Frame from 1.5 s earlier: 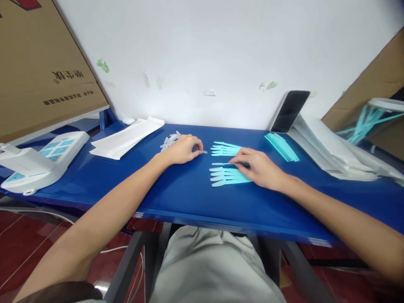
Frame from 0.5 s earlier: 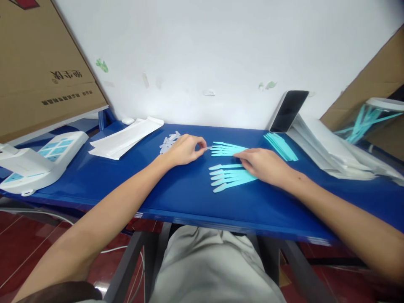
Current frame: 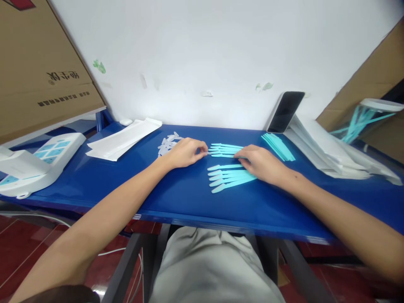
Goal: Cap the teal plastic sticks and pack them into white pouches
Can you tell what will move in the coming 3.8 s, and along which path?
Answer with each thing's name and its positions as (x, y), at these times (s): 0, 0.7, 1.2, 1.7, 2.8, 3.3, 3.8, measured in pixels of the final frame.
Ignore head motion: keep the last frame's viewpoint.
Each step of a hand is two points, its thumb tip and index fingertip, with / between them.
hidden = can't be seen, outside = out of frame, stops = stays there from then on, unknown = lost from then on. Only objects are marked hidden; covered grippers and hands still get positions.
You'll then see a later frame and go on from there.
small translucent cap: (208, 153) (207, 152) (210, 152) (212, 151) (215, 149) (214, 164) (213, 164)
left hand: (206, 154)/(206, 155) (204, 153)/(208, 149) (208, 155)/(208, 153) (210, 156)/(210, 154) (216, 153)/(216, 147) (183, 150)/(185, 147) (182, 148)/(188, 145)
right hand: (241, 158)/(233, 160) (240, 155)/(229, 156) (241, 153)/(233, 153) (238, 155)/(233, 154) (235, 156)/(226, 153) (229, 162)/(221, 161) (232, 158)/(223, 156)

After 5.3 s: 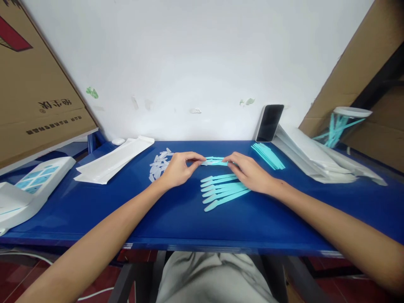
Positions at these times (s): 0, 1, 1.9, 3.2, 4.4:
teal plastic stick: (219, 163) (221, 163) (219, 164) (213, 173) (219, 174)
small translucent cap: (204, 163) (208, 168) (212, 164) (203, 174) (205, 176)
small translucent cap: hidden hidden hidden (187, 162) (197, 167)
left hand: (202, 161)/(207, 162) (206, 165)/(209, 165) (212, 163)/(214, 163) (182, 163)/(185, 164) (196, 166)/(195, 167)
right hand: (229, 163)/(221, 164) (231, 163)/(223, 159) (224, 167)/(217, 164) (220, 183)/(210, 177) (232, 165)/(224, 168)

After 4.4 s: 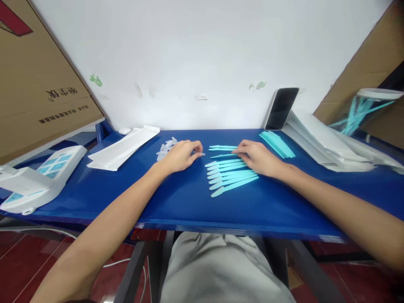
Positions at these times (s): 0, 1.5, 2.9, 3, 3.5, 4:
small translucent cap: (203, 155) (214, 151) (211, 159) stops
small translucent cap: hidden hidden hidden hidden (194, 152) (202, 150)
left hand: (201, 154)/(201, 155) (211, 154)/(212, 152) (194, 152)/(202, 152) (195, 153)/(201, 151) (192, 152)/(192, 153) (199, 151)/(200, 152)
right hand: (238, 153)/(230, 156) (235, 152)/(230, 150) (231, 159)/(223, 158) (232, 160)/(224, 158) (232, 152)/(228, 157) (240, 152)/(236, 153)

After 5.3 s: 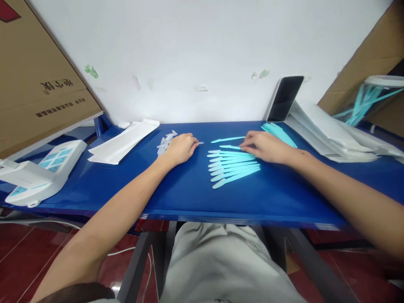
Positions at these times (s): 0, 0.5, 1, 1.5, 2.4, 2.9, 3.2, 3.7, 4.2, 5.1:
teal plastic stick: (235, 147) (235, 136) (229, 141) (227, 143) (234, 140) (235, 141) (229, 142) (229, 149) stops
teal plastic stick: (229, 139) (229, 139) (229, 139) (229, 139) (229, 139) (229, 139) (229, 139) (229, 139) (239, 140) (238, 140)
small translucent cap: (201, 143) (210, 137) (215, 142) (220, 142) (225, 138) (225, 139) (217, 142) (215, 147) stops
small translucent cap: hidden hidden hidden hidden hidden hidden hidden hidden (200, 147) (206, 140)
left hand: (196, 143)/(197, 145) (204, 140)/(207, 139) (210, 143)/(215, 143) (217, 142)/(219, 146) (192, 130)/(188, 139) (181, 140)/(178, 137) (187, 141)/(185, 137) (195, 145)/(197, 147) (197, 146)/(197, 147) (203, 140)/(204, 140)
right hand: (242, 148)/(240, 151) (242, 138)/(236, 139) (239, 144)/(231, 144) (235, 147)/(227, 147) (241, 141)/(233, 140) (242, 143)/(233, 141) (238, 146)/(227, 143) (237, 142)/(232, 144) (244, 140)/(241, 141) (244, 141)/(242, 144)

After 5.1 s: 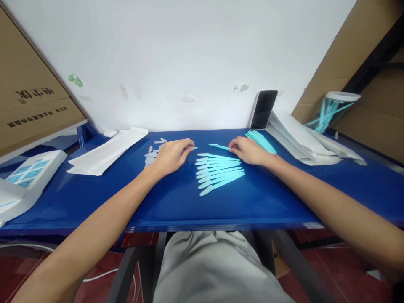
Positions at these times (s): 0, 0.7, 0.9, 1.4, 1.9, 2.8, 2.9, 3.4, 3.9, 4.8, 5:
teal plastic stick: (223, 148) (218, 148) (216, 150) (216, 149) (212, 152) (213, 149) (216, 149) hidden hidden hidden hidden
small translucent cap: (194, 148) (199, 148) (200, 149) (200, 149) (201, 151) (208, 147) (210, 147) hidden hidden hidden hidden
bundle of capped teal sticks: (218, 172) (218, 172) (218, 172) (218, 172) (218, 172) (218, 172) (218, 172) (220, 172) (216, 171) (211, 165) (211, 165)
left hand: (191, 148)/(192, 149) (196, 150)/(191, 155) (196, 150)/(193, 155) (197, 150)/(194, 154) (198, 151)/(196, 156) (197, 149)/(196, 149) (192, 147)/(192, 147) (217, 184)/(218, 152) (212, 186)/(214, 154) (206, 169)/(207, 162) (207, 169)/(208, 162)
right hand: (231, 149)/(229, 151) (225, 149)/(218, 150) (225, 151)/(219, 153) (226, 150)/(219, 151) (222, 154)/(218, 158) (226, 151)/(219, 150) (228, 149)/(219, 147) (218, 158)/(212, 158) (218, 177)/(210, 159) (215, 175)/(208, 159) (217, 171)/(207, 162)

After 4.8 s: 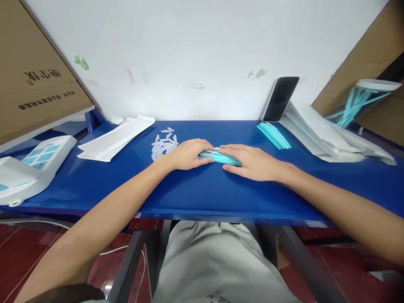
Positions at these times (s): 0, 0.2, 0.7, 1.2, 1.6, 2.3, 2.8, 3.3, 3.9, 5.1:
bundle of capped teal sticks: (219, 157) (219, 156) (218, 155) (219, 156) (219, 156) (224, 157) (222, 158) (221, 155) (219, 155) (226, 151)
left hand: (214, 160)/(215, 153) (215, 160)/(216, 153) (216, 161)/(219, 149) (217, 162)/(220, 150) (216, 161)/(221, 151) (217, 164)/(223, 149) (215, 161)/(219, 154) (216, 160)/(220, 147) (216, 159)/(221, 146) (221, 165)/(224, 137)
right hand: (223, 166)/(216, 150) (225, 163)/(214, 153) (226, 162)/(214, 152) (225, 159)/(218, 158) (225, 159)/(218, 159) (235, 147)/(225, 145) (223, 170)/(216, 151) (226, 162)/(217, 150) (228, 161)/(221, 159) (232, 159)/(231, 157)

